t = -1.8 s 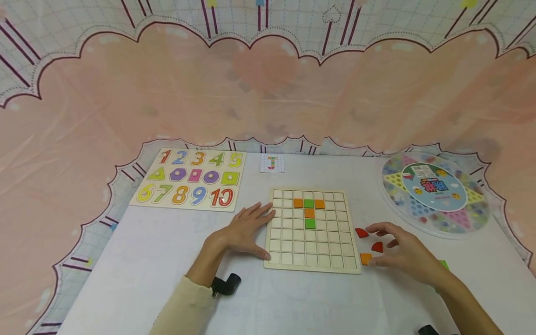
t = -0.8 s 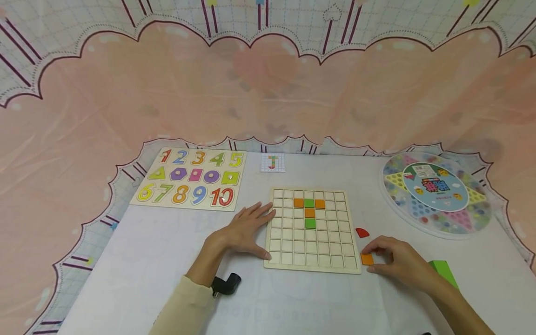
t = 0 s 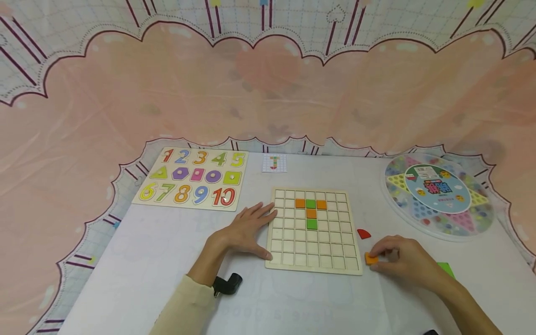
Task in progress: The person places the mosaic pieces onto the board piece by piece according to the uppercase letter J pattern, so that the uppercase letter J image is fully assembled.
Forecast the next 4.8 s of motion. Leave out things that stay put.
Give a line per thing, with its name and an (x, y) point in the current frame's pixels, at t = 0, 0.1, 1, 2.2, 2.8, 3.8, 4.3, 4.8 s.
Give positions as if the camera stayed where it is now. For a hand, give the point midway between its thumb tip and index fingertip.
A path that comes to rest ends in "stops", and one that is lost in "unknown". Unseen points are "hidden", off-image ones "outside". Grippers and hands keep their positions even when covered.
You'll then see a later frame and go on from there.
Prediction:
orange square mosaic tile: (371, 259) (372, 256) (327, 233) (312, 235) (312, 235) (313, 230) stops
right hand: (364, 262) (364, 259) (319, 235) (305, 238) (305, 239) (351, 224) (370, 242) (370, 250)

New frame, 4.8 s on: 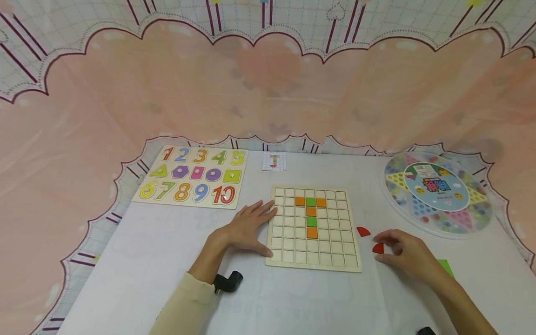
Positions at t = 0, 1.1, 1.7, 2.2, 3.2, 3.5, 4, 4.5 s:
red quarter-circle mosaic tile: (379, 248) (361, 234) (340, 222) (324, 231) (312, 238) stops
right hand: (368, 248) (351, 236) (330, 222) (316, 233) (303, 242) (304, 242) (306, 241) (343, 215)

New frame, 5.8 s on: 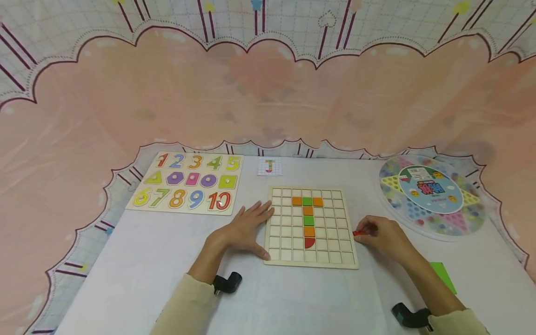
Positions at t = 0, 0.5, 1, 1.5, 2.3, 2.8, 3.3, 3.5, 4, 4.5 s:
red quarter-circle mosaic tile: (358, 233) (358, 229) (347, 221) (327, 227) (299, 243) stops
right hand: (349, 236) (348, 231) (337, 221) (319, 224) (292, 248) stops

